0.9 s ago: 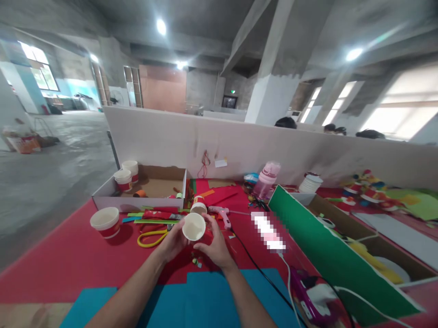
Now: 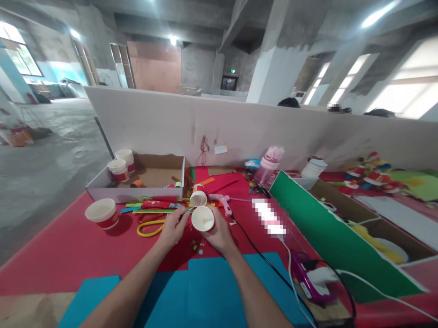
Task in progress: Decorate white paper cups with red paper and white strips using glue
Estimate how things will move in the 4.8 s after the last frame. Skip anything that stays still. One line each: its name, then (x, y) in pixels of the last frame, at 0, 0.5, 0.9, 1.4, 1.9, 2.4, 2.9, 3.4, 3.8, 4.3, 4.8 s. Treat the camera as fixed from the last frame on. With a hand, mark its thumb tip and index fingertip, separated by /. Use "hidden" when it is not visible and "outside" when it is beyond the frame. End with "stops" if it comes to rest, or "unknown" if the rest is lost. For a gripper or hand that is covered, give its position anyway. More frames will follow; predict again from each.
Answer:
red and white paper cup: (203, 219) (197, 229) (196, 231) (198, 230) (197, 229) (199, 227) (196, 232) (195, 230) (197, 225) (200, 225) (201, 226)
left hand: (192, 213)/(187, 222) (190, 214)/(189, 218) (188, 211)/(186, 218) (191, 216)/(191, 217) (189, 215)/(189, 221) (190, 214)/(190, 217) (191, 217)/(191, 220) (190, 215)/(190, 221) (183, 206)/(182, 217) (191, 216)/(193, 216) (191, 216)/(193, 219)
right hand: (200, 227)/(204, 209) (193, 239)/(194, 218) (192, 244)/(192, 220) (194, 239)/(195, 218) (194, 237)/(194, 219) (195, 234)/(196, 217) (193, 240)/(194, 221) (192, 240)/(193, 220) (197, 234)/(196, 213) (203, 226)/(197, 212) (203, 226)/(197, 214)

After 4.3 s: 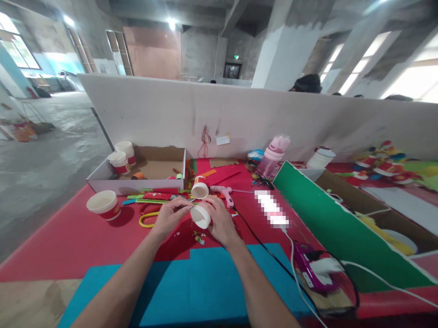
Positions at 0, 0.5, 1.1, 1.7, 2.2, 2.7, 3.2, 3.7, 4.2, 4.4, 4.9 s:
left hand: (192, 207)/(194, 208) (192, 208)/(194, 211) (192, 206)/(192, 209) (188, 201)/(183, 214) (199, 213)/(201, 216) (197, 212)/(199, 214) (198, 214)/(197, 215) (195, 215)/(197, 216) (195, 216)/(195, 220) (196, 214)/(194, 218) (196, 214)/(197, 217)
right hand: (204, 217)/(197, 203) (204, 217)/(197, 205) (204, 216)/(197, 205) (203, 217)/(203, 199) (198, 220)/(204, 198) (197, 222)/(203, 205) (197, 223)/(204, 208) stops

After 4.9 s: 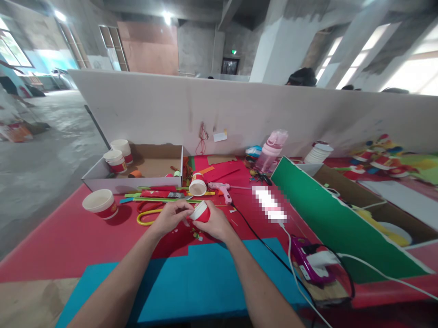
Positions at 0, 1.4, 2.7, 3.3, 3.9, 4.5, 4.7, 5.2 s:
red and white paper cup: (201, 213) (196, 201) (186, 202) (186, 202) (186, 209) (188, 210) (185, 205) (91, 179)
left hand: (193, 211)/(194, 214) (199, 219)/(190, 188) (185, 196)/(186, 199) (181, 194)/(185, 201) (184, 196)/(186, 208) (186, 198)/(189, 210) (181, 194)/(184, 202) (91, 188)/(85, 183)
right hand: (194, 223)/(201, 206) (204, 200)/(202, 202) (208, 201)/(204, 205) (199, 207)/(199, 205) (207, 201)/(205, 202) (208, 200)/(206, 214) (202, 204)/(206, 218) (199, 207)/(198, 213)

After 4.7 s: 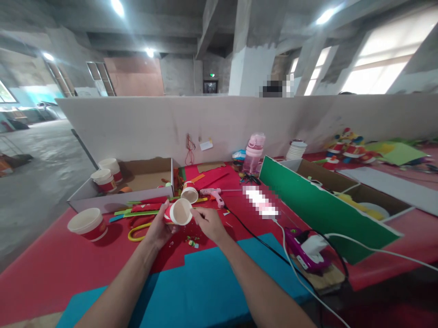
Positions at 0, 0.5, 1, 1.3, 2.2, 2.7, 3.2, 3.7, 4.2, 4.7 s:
red and white paper cup: (178, 213) (79, 196) (171, 222) (184, 220) (85, 222) stops
red and white paper cup: (190, 194) (190, 194) (190, 194) (190, 194) (190, 194) (189, 194) (181, 209) (167, 208) (154, 196) (175, 208)
stack of red and white paper cups: (189, 185) (189, 185) (189, 185) (189, 185) (189, 185) (189, 185) (192, 205) (191, 215) (174, 217) (150, 220)
left hand: (173, 201)/(176, 209) (78, 203)/(72, 199) (172, 237)/(158, 228) (176, 243)/(178, 226) (91, 215)/(94, 212) (187, 195)/(182, 193) (175, 200)/(172, 206) (158, 204)/(154, 209) (144, 202)/(137, 208) (169, 204)/(161, 214)
right hand: (193, 208)/(200, 222) (191, 212)/(192, 219) (175, 241)/(170, 219) (176, 239)/(178, 213) (195, 207)/(193, 210) (200, 204)/(198, 211) (196, 214)/(196, 192) (186, 225)/(191, 205) unknown

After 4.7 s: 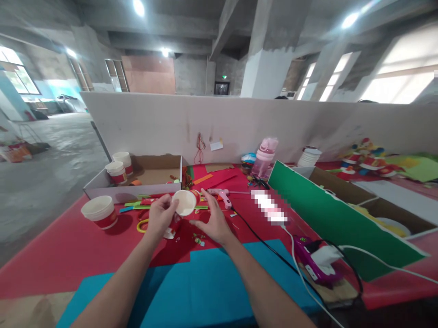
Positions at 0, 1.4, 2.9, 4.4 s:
red and white paper cup: (183, 204) (199, 212) (194, 227) hidden
left hand: (179, 199)/(170, 209) (188, 207)/(182, 218) (195, 211)/(196, 217) unknown
right hand: (192, 219)/(202, 190) (193, 222)/(196, 204) (199, 208)/(201, 219) (215, 197)/(212, 201)

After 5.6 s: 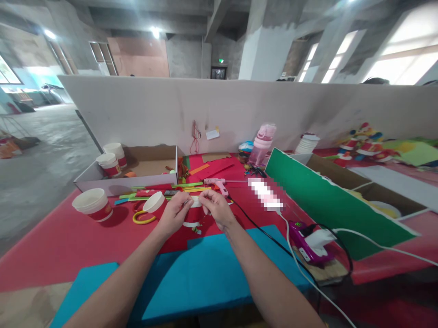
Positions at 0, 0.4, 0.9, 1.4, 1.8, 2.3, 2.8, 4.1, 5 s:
red and white paper cup: (192, 212) (192, 213) (191, 213) (191, 212) (193, 212) (198, 212) (196, 215) (190, 192) (193, 195)
left hand: (192, 200)/(191, 207) (193, 200)/(192, 206) (192, 199)/(191, 206) (184, 197)/(183, 199) (188, 198)/(185, 206) (191, 200)/(190, 201) (191, 201)/(188, 206) (193, 201)/(186, 185) (194, 202)/(190, 188)
right hand: (198, 197)/(200, 200) (200, 195)/(201, 200) (200, 195)/(201, 199) (211, 187)/(210, 193) (198, 199)/(196, 198) (202, 195)/(203, 203) (200, 197)/(200, 205) (204, 191)/(202, 192) (205, 199)/(205, 196)

